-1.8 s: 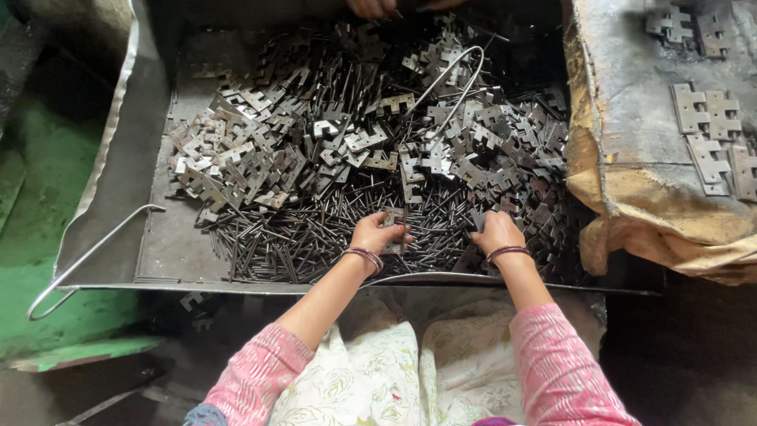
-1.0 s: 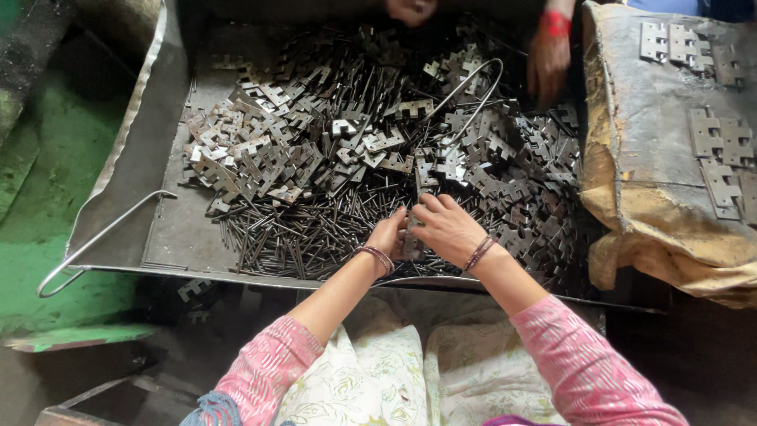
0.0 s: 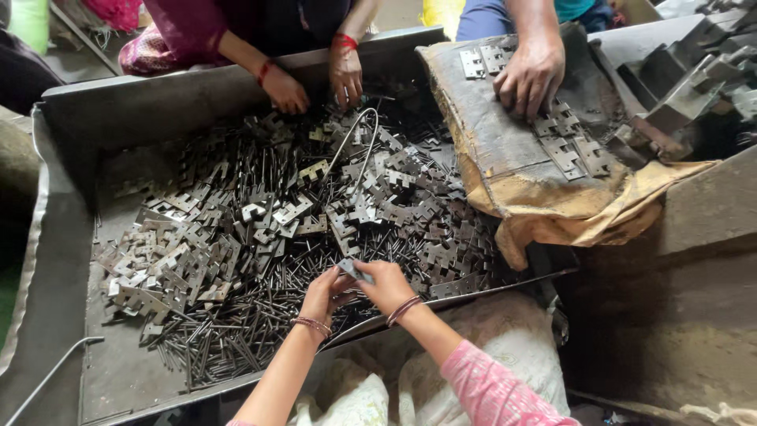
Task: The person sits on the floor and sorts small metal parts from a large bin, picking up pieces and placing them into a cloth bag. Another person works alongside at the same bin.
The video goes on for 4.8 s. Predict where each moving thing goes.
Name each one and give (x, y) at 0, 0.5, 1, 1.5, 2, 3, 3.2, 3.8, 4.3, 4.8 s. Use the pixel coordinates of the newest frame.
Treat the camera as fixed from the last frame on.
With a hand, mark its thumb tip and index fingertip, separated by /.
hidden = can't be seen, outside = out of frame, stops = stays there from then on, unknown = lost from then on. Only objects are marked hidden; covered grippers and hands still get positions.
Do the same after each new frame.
notched metal hinge leaf: (351, 270) (403, 222) (454, 175) (504, 129) (504, 129) (504, 129) (504, 129) (504, 129) hidden hidden
notched metal hinge leaf: hidden hidden hidden hidden (233, 235) (323, 261) (340, 266) (313, 284) (309, 266) (326, 280)
left hand: (336, 269)/(348, 267) (334, 273)/(344, 269) (208, 300)/(213, 292) (225, 290)/(217, 286) (257, 254)/(247, 251) (336, 282)/(343, 270) (346, 273)/(343, 262) (307, 267)/(307, 265) (321, 267)/(318, 260) (314, 297)/(330, 293)
right hand: (360, 280)/(355, 258) (485, 131)/(487, 114) unknown

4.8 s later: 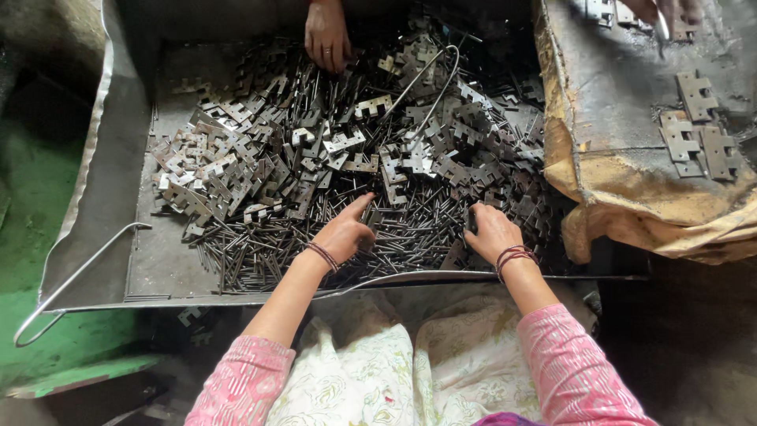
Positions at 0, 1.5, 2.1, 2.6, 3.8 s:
left hand: (355, 237)/(371, 237) (384, 224)/(387, 217) (383, 221)/(384, 220) (389, 228)/(389, 225) (387, 230)/(387, 216)
right hand: (467, 231)/(475, 209) (467, 231)/(475, 212) (466, 227)/(478, 207) (463, 217)/(477, 198) (392, 237)/(401, 234)

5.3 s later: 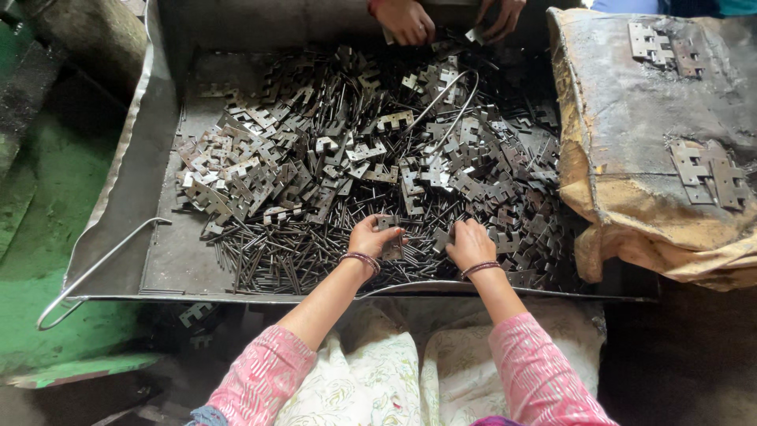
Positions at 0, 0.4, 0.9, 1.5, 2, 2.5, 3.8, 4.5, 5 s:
notched metal hinge leaf: (389, 233) (393, 243) (391, 244) (400, 243) (400, 247) (400, 237) (398, 228) (405, 221) hidden
notched metal hinge leaf: (444, 239) (434, 227) (419, 235) (403, 243) (416, 218) (406, 235) (403, 232) (410, 225) hidden
left hand: (397, 229)/(392, 220) (394, 220)/(398, 222) (384, 210)/(400, 228) (387, 212)/(408, 226) (382, 209)/(405, 226) (399, 228)/(405, 224) (397, 227)/(398, 210) (401, 219)/(402, 203) (394, 227)/(404, 224)
right hand: (450, 243)/(457, 236) (436, 233)/(429, 228) (403, 242)/(391, 239) (411, 234)/(421, 230) (414, 223)/(415, 214) (424, 252)/(416, 242) (397, 249)/(410, 223) (412, 237)/(416, 218) (616, 117)/(627, 100)

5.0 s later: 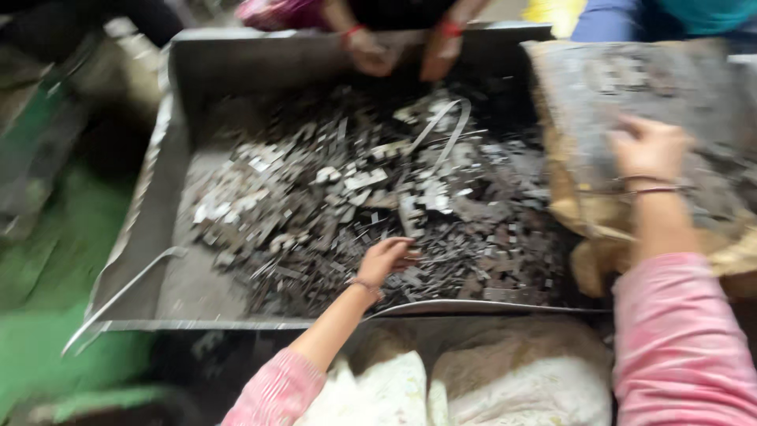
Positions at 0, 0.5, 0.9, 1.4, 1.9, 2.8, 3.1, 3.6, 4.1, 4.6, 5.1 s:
notched metal hinge leaf: hidden hidden hidden hidden (432, 251) hidden hidden (435, 246) (428, 252) (417, 258) (415, 262)
thin metal hinge pin: hidden hidden hidden hidden hidden hidden hidden hidden (474, 259) (429, 262) (419, 265)
left hand: (402, 244)/(412, 241) (353, 230)/(351, 226) (317, 230)/(318, 220) (401, 257)/(401, 255) (413, 267)/(421, 245) (413, 255)/(418, 243) (411, 252)/(420, 236) (409, 252)/(422, 242) (422, 246)/(425, 243) (418, 255)/(418, 250) (413, 259)/(416, 251)
right hand: (610, 132)/(619, 116) (607, 156)/(610, 149) (488, 263)/(486, 253) (490, 266)/(488, 258) (488, 265)/(485, 259) (489, 265)/(487, 259) (490, 264)/(488, 259) (487, 265)/(486, 260) (477, 262)/(478, 260) (430, 270)/(436, 273) (484, 215)/(489, 204)

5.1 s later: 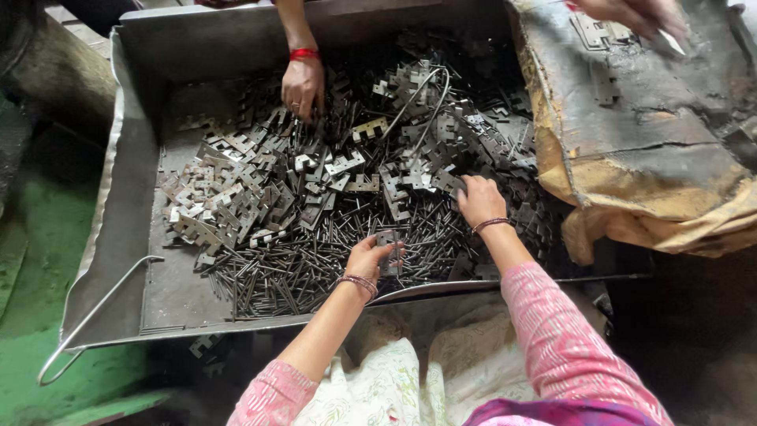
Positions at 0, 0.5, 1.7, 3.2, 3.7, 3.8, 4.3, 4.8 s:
notched metal hinge leaf: (389, 251) (382, 247) (374, 238) hidden (642, 124) stops
notched metal hinge leaf: (450, 183) (443, 195) (375, 242) hidden hidden hidden hidden hidden
notched metal hinge leaf: hidden hidden hidden hidden hidden (324, 211) (364, 233) (399, 251)
left hand: (390, 246)/(393, 237) (374, 237)/(381, 231) (366, 232)/(373, 218) (244, 218)/(245, 217) (294, 210)/(289, 211) (323, 219)/(324, 215) (382, 248)/(398, 233) (381, 258)/(396, 241)
right hand: (459, 192)/(464, 180) (448, 203)/(457, 189) (379, 257)/(386, 227) (571, 150)/(568, 136) (461, 249)/(458, 233) stops

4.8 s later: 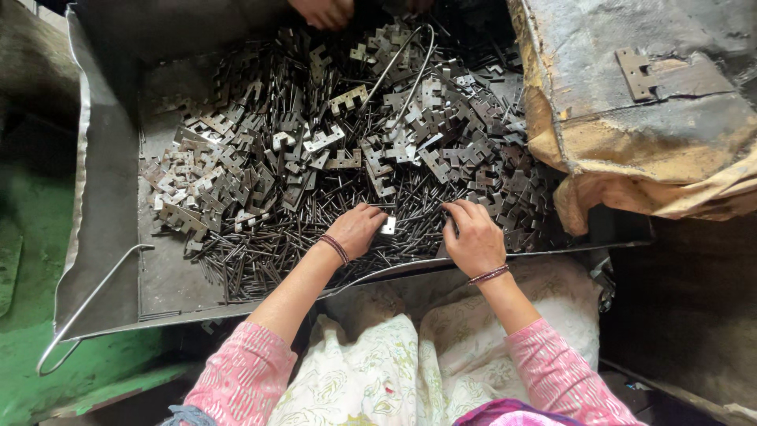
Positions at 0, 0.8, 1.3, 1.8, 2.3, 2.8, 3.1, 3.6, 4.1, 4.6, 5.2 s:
notched metal hinge leaf: hidden hidden hidden hidden hidden (450, 160) (444, 182) (376, 216) (389, 222) stops
thin metal hinge pin: hidden hidden hidden (404, 218) (388, 210) (386, 212) (385, 212) hidden hidden hidden hidden
left hand: (370, 232)/(385, 215) (371, 222)/(382, 215) (378, 221)/(378, 216) (392, 208)/(395, 205) (382, 214)/(386, 211) (374, 212)/(381, 207) (370, 210)/(377, 205) (365, 200)/(384, 210) (374, 207)/(389, 210) (376, 212)/(381, 210) (379, 210)/(385, 212)
right hand: (449, 222)/(446, 205) (448, 220)/(446, 206) (448, 220)/(446, 209) (414, 229)/(419, 225) (391, 219)/(403, 224) (441, 176)/(449, 172) (443, 194)/(443, 191) (391, 219)/(386, 218) (396, 198)/(382, 189) (372, 247)/(391, 226) (383, 241)/(390, 225)

